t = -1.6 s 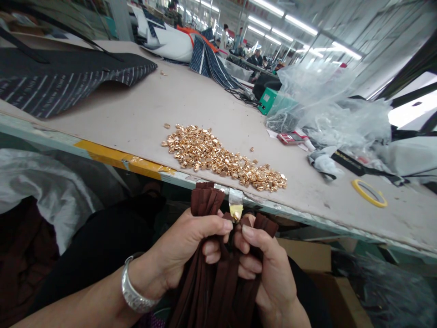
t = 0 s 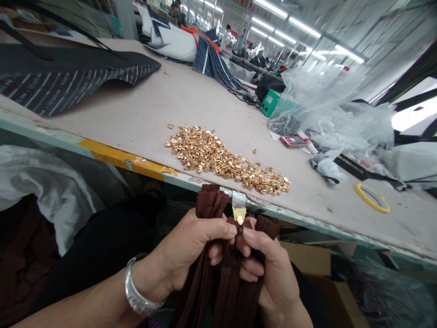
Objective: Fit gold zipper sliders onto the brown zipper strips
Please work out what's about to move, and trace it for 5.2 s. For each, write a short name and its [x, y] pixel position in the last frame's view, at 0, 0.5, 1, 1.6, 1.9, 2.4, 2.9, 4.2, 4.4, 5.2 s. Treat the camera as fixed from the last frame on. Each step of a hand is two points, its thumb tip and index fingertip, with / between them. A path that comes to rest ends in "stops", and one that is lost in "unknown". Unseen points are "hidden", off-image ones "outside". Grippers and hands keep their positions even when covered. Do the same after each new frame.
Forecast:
bundle of brown zipper strips: [267, 229] [265, 225] [266, 222] [268, 227] [269, 225] [269, 226] [270, 228] [270, 229] [269, 226] [262, 203]
left hand: [239, 233]/[239, 245] [241, 229]/[240, 239] [243, 215]/[234, 230] [237, 216]/[231, 231] [239, 218]/[232, 232] [239, 218]/[233, 232] [238, 216]/[232, 231] [239, 218]/[234, 236] [241, 216]/[236, 233] [237, 207]/[232, 221]
right hand: [245, 231]/[251, 243] [243, 225]/[247, 235] [245, 217]/[248, 233] [245, 223]/[248, 235] [245, 221]/[248, 233] [245, 223]/[248, 235] [245, 224]/[249, 236] [245, 222]/[248, 236] [245, 221]/[249, 233] [246, 191]/[250, 204]

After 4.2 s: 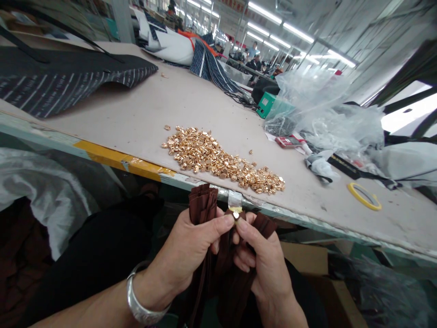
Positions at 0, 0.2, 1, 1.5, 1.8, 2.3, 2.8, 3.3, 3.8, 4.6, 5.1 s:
bundle of brown zipper strips: [203, 204] [205, 205] [202, 201] [213, 217] [205, 213] [200, 211] [199, 212] [201, 218] [213, 229] [202, 219] [204, 216]
bundle of brown zipper strips: [264, 226] [263, 223] [257, 201] [259, 219] [288, 210] [257, 202] [269, 233] [258, 225] [259, 256] [262, 252] [266, 249]
gold zipper slider: hidden hidden hidden hidden hidden hidden [234, 233] [233, 217] stops
left hand: [235, 217]/[229, 234] [236, 214]/[232, 231] [232, 206]/[228, 219] [243, 234]/[234, 239] [235, 227]/[229, 232] [230, 227]/[225, 231] [226, 235]/[224, 232] [227, 248]/[226, 238] [244, 282]/[246, 248] [231, 231]/[223, 243] [233, 231]/[222, 244]
right hand: [240, 220]/[243, 234] [241, 219]/[244, 231] [242, 190]/[245, 203] [235, 212]/[235, 225] [257, 200]/[261, 211] [243, 197]/[245, 204] [240, 227]/[239, 217] [238, 217]/[238, 213] [224, 249]/[232, 246] [232, 241]/[232, 247] [234, 240]/[236, 248]

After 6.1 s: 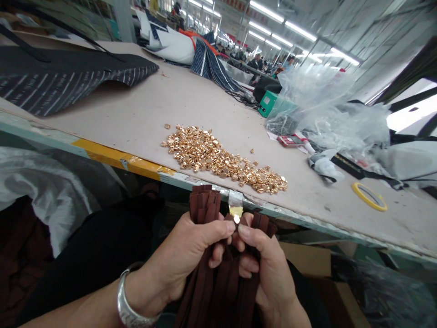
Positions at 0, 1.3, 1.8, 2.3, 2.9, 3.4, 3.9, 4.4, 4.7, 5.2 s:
bundle of brown zipper strips: [204, 206] [201, 210] [202, 209] [205, 209] [208, 203] [217, 237] [198, 215] [200, 216] [202, 217] [202, 220]
bundle of brown zipper strips: [264, 226] [264, 224] [263, 225] [269, 226] [259, 197] [271, 239] [250, 192] [270, 237] [258, 248] [261, 227]
left hand: [237, 224]/[230, 237] [235, 222]/[230, 238] [235, 220]/[231, 236] [237, 218]/[225, 235] [238, 209]/[228, 226] [244, 258]/[238, 252] [228, 229]/[221, 241] [229, 235]/[223, 245] [232, 240]/[225, 242] [230, 245]/[223, 245]
right hand: [238, 228]/[244, 238] [239, 227]/[245, 240] [238, 223]/[241, 238] [243, 215]/[243, 231] [242, 187]/[244, 194] [240, 233]/[238, 236] [244, 184]/[241, 185] [243, 223]/[243, 224] [228, 233]/[237, 230] [234, 221]/[240, 220]

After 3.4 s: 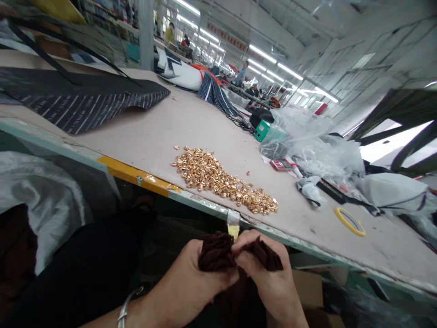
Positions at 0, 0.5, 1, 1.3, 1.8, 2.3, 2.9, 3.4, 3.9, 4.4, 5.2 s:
bundle of brown zipper strips: [217, 253] [201, 231] [203, 232] [205, 234] [204, 236] [210, 246] [203, 234] [204, 231] [206, 224] stops
bundle of brown zipper strips: [265, 255] [247, 212] [264, 254] [253, 264] [256, 245] [259, 267] [259, 278] [262, 263] [258, 247] [256, 244] [259, 238]
gold zipper slider: hidden hidden [234, 242] [233, 239] [233, 235] [235, 236] [235, 236] [235, 236] [235, 236] [235, 236] [234, 232]
left hand: [241, 273]/[236, 268] [228, 246]/[221, 257] [229, 252]/[223, 261] [231, 256]/[224, 258] [229, 260]/[222, 261] [235, 293]/[224, 285] [230, 245]/[223, 258] [231, 245]/[223, 261] [235, 243]/[224, 255] [236, 242]/[228, 253] [234, 231]/[222, 251]
right hand: [239, 249]/[237, 251] [242, 204]/[239, 205] [241, 240]/[241, 242] [228, 249]/[235, 247] [233, 238]/[238, 237] [226, 263]/[233, 272] [229, 264]/[227, 269] [238, 254]/[235, 264] [240, 246]/[245, 258] [236, 242]/[237, 255] [238, 229]/[240, 244]

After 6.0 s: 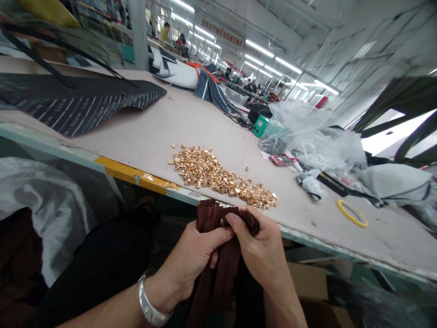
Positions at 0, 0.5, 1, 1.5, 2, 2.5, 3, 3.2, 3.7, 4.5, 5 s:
bundle of brown zipper strips: [209, 218] [212, 232] [211, 230] [207, 230] [204, 226] [213, 239] [207, 240] [198, 229] [206, 231] [205, 219] [209, 216]
bundle of brown zipper strips: [249, 221] [289, 231] [265, 207] [268, 264] [250, 262] [267, 265] [265, 259] [270, 258] [264, 282] [260, 244] [258, 240]
gold zipper slider: hidden hidden hidden [233, 247] [230, 235] [233, 231] stops
left hand: [235, 226]/[226, 239] [236, 251]/[231, 260] [235, 249]/[230, 254] [234, 245]/[231, 250] [234, 236]/[227, 241] [242, 263]/[231, 257] [238, 260]/[233, 257] [224, 234]/[217, 248] [232, 245]/[221, 258] [234, 238]/[223, 249] [237, 236]/[233, 248]
right hand: [231, 214]/[228, 225] [264, 222]/[270, 237] [253, 201]/[259, 212] [237, 248]/[231, 247] [238, 244]/[227, 231] [229, 253]/[233, 250] [236, 247]/[237, 261] [241, 248]/[238, 246] [238, 262]/[234, 260] [239, 241]/[244, 252] [237, 238]/[240, 252]

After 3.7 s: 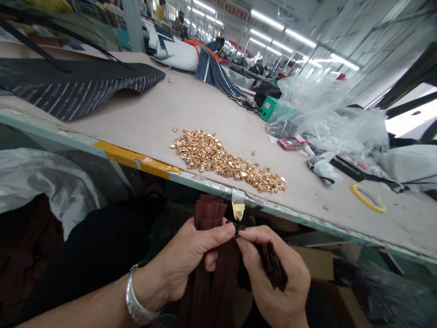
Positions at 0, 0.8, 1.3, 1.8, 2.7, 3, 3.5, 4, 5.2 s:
bundle of brown zipper strips: [210, 213] [208, 202] [212, 199] [214, 201] [217, 207] [212, 209] [214, 210] [210, 209] [217, 227]
bundle of brown zipper strips: [272, 263] [268, 227] [265, 222] [269, 224] [256, 207] [298, 216] [266, 194] [269, 260] [259, 255]
gold zipper slider: hidden hidden hidden hidden hidden hidden hidden [236, 227] [239, 214]
left hand: [237, 227]/[227, 240] [239, 221]/[229, 231] [243, 218]/[238, 230] [242, 211]/[231, 226] [247, 224]/[237, 229] [242, 228]/[233, 231] [239, 228]/[232, 233] [238, 223]/[233, 227] [253, 262]/[241, 257]
right hand: [243, 243]/[240, 241] [245, 224]/[250, 234] [243, 220]/[246, 235] [245, 213]/[243, 225] [239, 201]/[233, 197] [265, 207]/[276, 222] [259, 190]/[264, 197] [243, 239]/[235, 236] [225, 255]/[225, 246]

